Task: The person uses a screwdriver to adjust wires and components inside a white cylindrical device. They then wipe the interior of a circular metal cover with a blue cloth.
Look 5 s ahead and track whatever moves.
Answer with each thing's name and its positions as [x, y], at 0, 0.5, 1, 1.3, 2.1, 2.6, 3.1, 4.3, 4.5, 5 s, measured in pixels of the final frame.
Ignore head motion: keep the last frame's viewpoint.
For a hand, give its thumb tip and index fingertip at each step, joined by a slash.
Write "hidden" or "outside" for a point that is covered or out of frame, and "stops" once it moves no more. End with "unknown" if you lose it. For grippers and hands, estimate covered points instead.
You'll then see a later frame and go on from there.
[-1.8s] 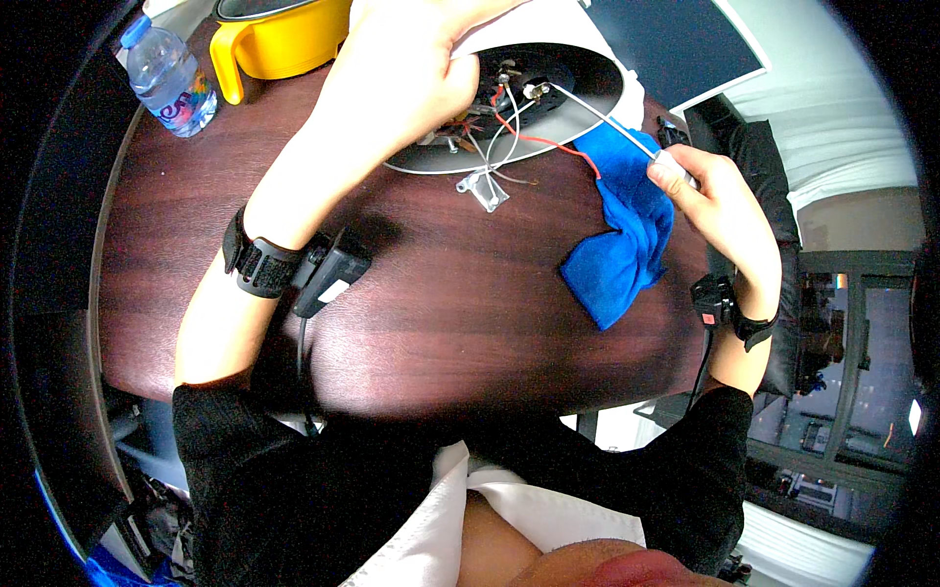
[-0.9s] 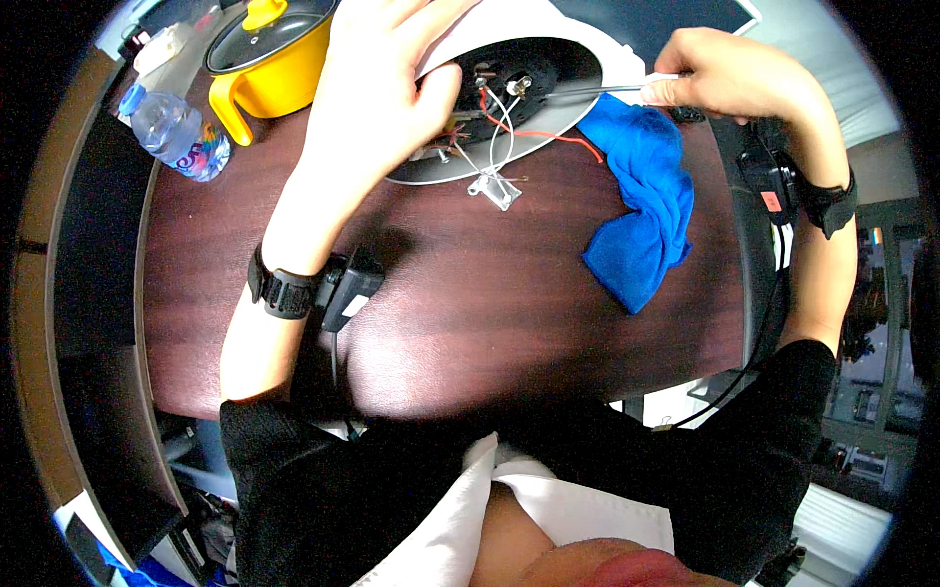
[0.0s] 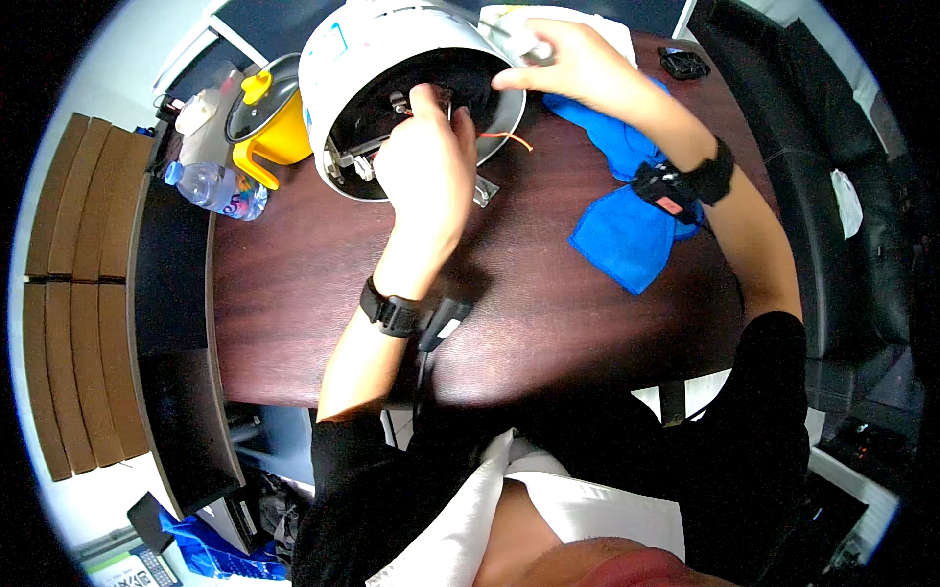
gray and white screwdriver: [499, 32] [480, 32] [495, 32] [538, 85] [572, 143] [560, 149] [555, 101] [564, 76] [565, 75] [561, 82]
white cylindrical rice cooker: [411, 91] [417, 90] [418, 93] [416, 95] [416, 94] [411, 98] [425, 100] [434, 107] [434, 105] [427, 94]
left hand: [464, 109]/[433, 104] [455, 101]/[438, 102] [458, 114]/[437, 101] [456, 122]/[440, 102] [439, 111]/[456, 98] [423, 109]/[446, 101] [438, 116]/[465, 94] [438, 113]/[456, 95] [437, 115]/[454, 96] [447, 119]/[466, 95]
right hand: [502, 75]/[515, 49] [496, 65]/[498, 48] [501, 63]/[503, 51] [520, 116]/[544, 104] [568, 165]/[601, 155] [556, 172]/[594, 159] [541, 115]/[563, 94] [537, 82]/[553, 63] [540, 81]/[559, 63] [554, 107]/[576, 83]

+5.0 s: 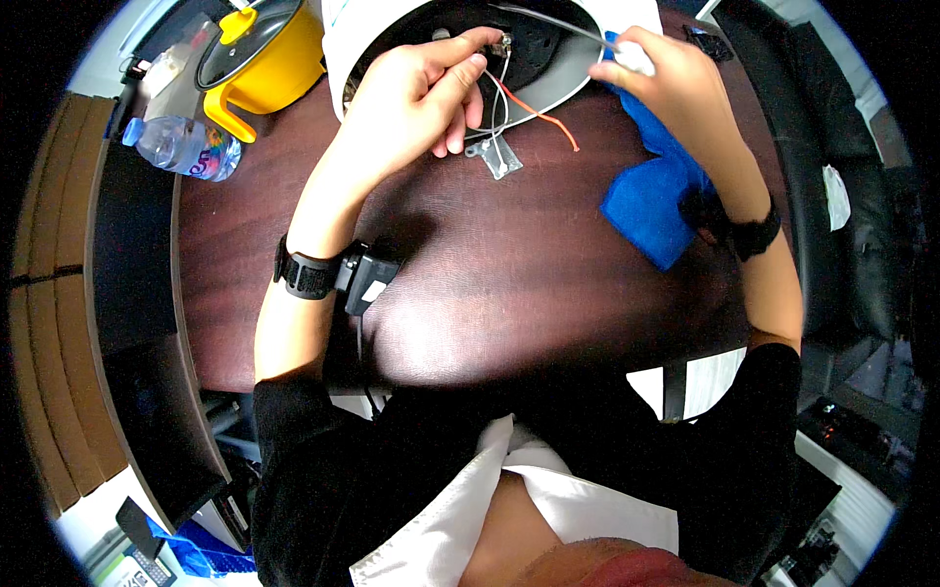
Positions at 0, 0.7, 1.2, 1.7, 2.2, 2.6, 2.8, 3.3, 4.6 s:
gray and white screwdriver: [607, 44] [639, 108] [634, 121] [623, 132] [609, 134] [609, 137] [595, 138] [577, 151] [567, 142]
right hand: [598, 69]/[622, 48] [636, 134]/[652, 108] [626, 142]/[655, 133] [606, 152]/[645, 154] [592, 152]/[632, 161] [587, 149]/[623, 166] [581, 149]/[599, 180] [593, 136]/[550, 178] [593, 109]/[526, 144]

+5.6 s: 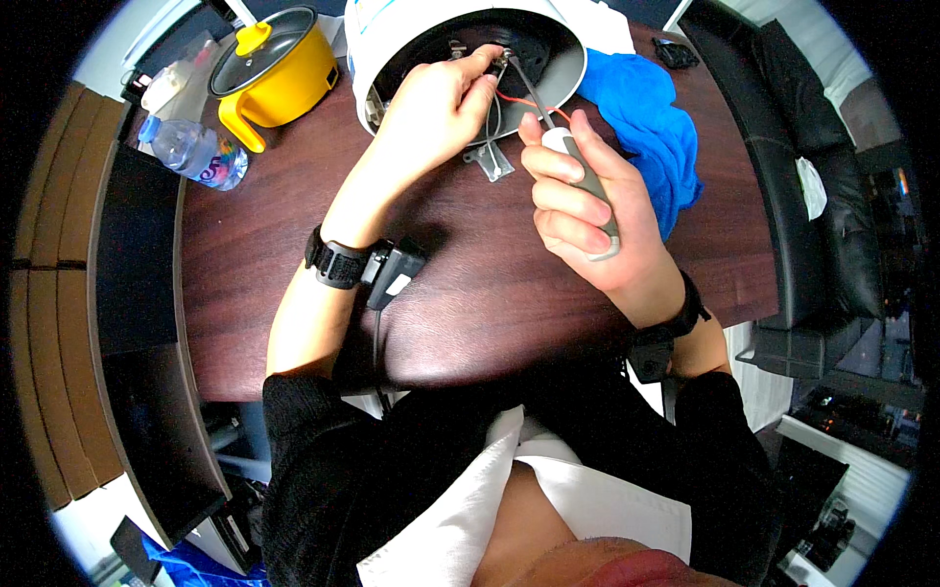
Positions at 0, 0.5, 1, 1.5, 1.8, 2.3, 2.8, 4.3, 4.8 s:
gray and white screwdriver: [554, 132] [547, 136] [604, 160] [610, 183] [623, 178] [629, 172] [631, 174] [557, 118] [549, 115]
white cylindrical rice cooker: [463, 44] [464, 44] [464, 38] [455, 46] [448, 44] [416, 55] [418, 59] [412, 60] [409, 60]
left hand: [494, 78]/[499, 45] [496, 80]/[500, 47] [495, 77]/[494, 49] [462, 81]/[450, 66] [449, 74]/[439, 64] [404, 88]/[398, 75] [400, 89]/[396, 75] [449, 81]/[441, 55] [457, 84]/[446, 56]
right hand: [584, 110]/[537, 121] [568, 118]/[514, 115] [617, 148]/[583, 167] [608, 182]/[587, 196] [620, 185]/[603, 189] [626, 181]/[609, 188] [624, 195]/[610, 191] [573, 144]/[557, 113] [564, 138]/[548, 111]

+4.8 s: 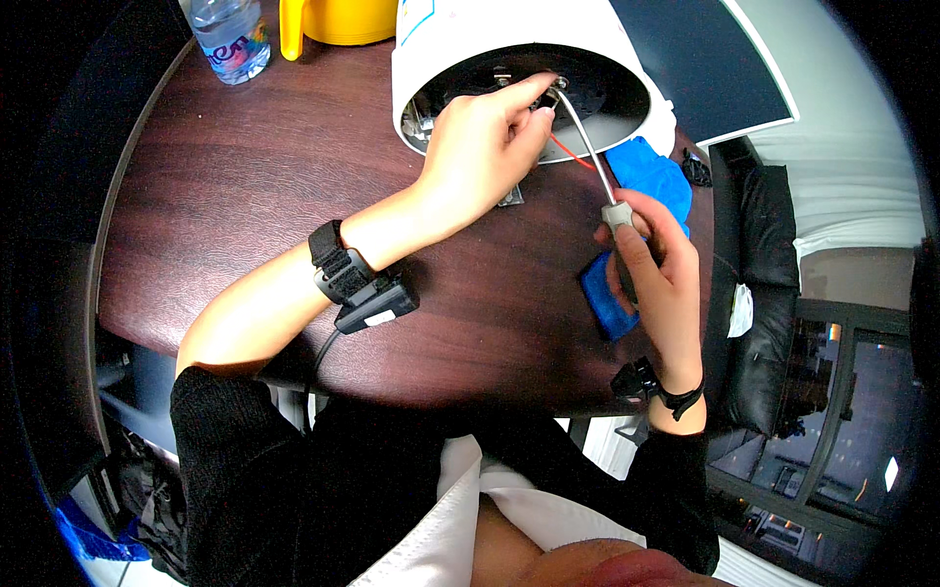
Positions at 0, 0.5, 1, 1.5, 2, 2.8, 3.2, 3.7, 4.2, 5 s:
gray and white screwdriver: [613, 200] [624, 198] [623, 194] [634, 190] [635, 185] [602, 204] [587, 197] [586, 196] [573, 194] [582, 195]
left hand: [548, 118]/[551, 84] [558, 130]/[554, 80] [556, 140]/[549, 70] [543, 146]/[532, 71] [542, 147]/[533, 67] [546, 152]/[538, 73] [549, 153]/[542, 72] [549, 153]/[543, 75] [545, 158]/[545, 78] [542, 158]/[546, 76]
right hand: [616, 228]/[612, 194] [631, 225]/[625, 197] [645, 198]/[616, 220] [649, 184]/[627, 229] [643, 182]/[631, 218] [618, 198]/[579, 231] [611, 194]/[557, 224] [583, 195]/[564, 229] [584, 187]/[538, 210] [597, 189]/[547, 203]

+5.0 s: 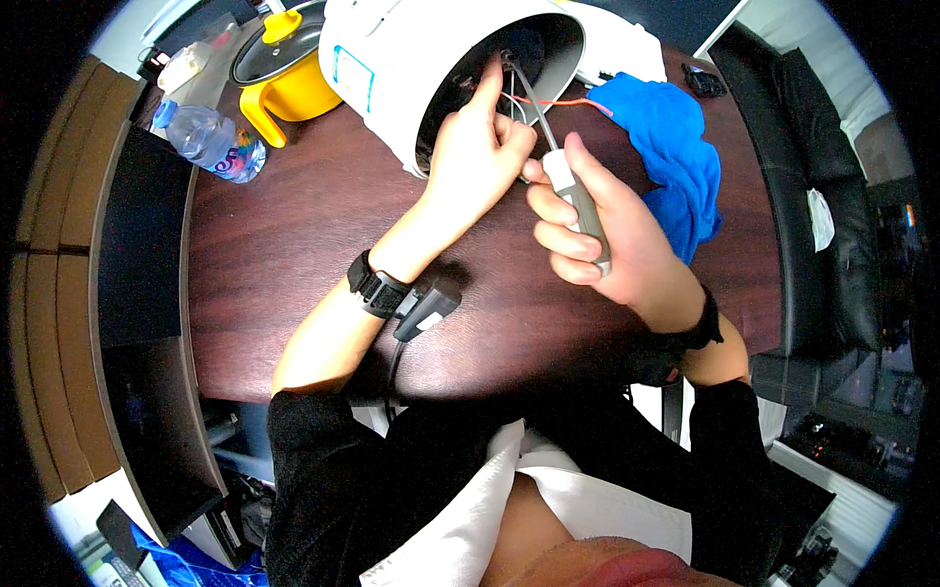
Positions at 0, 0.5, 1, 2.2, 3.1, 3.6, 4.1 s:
gray and white screwdriver: [555, 153] [620, 123] [618, 114] [622, 87] [598, 122] [556, 151] [554, 159]
left hand: [521, 134]/[489, 61] [515, 128]/[480, 64] [507, 127]/[472, 68] [508, 130]/[468, 69] [508, 134]/[472, 70] [510, 131]/[475, 68] [508, 132]/[479, 66]
right hand: [569, 141]/[523, 175] [614, 144]/[631, 124] [612, 134]/[627, 101] [621, 105]/[640, 83] [589, 139]/[601, 133] [552, 158]/[534, 176] [561, 155]/[532, 187]

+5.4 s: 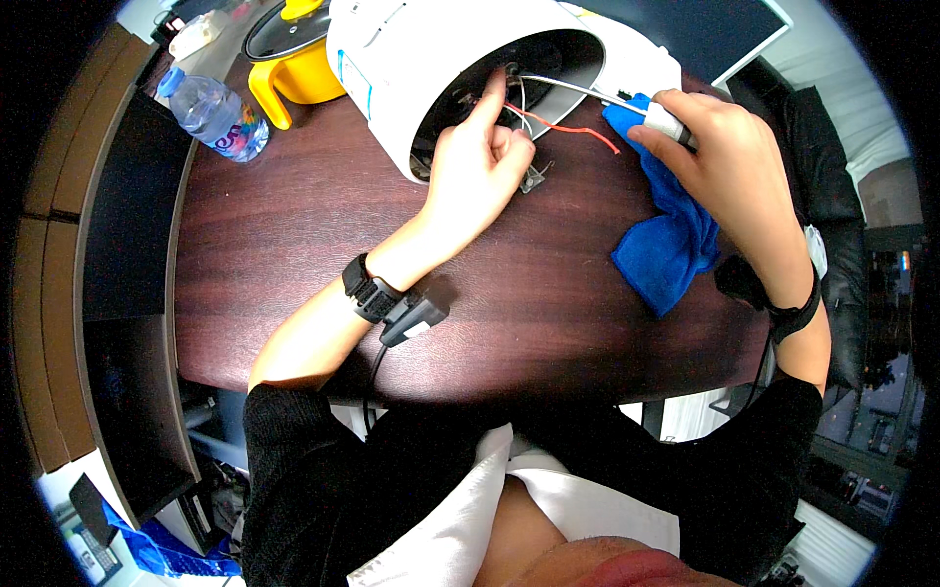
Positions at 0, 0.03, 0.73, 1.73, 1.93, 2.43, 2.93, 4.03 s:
gray and white screwdriver: [643, 112] [644, 112] [609, 145] [610, 139] [604, 143] [609, 140] [606, 148] [546, 172]
right hand: [642, 132]/[674, 119] [641, 132]/[673, 120] [597, 167]/[639, 177] [598, 159]/[641, 173] [591, 161]/[625, 178] [598, 160]/[628, 162] [588, 172]/[626, 182] [545, 167]/[536, 220]

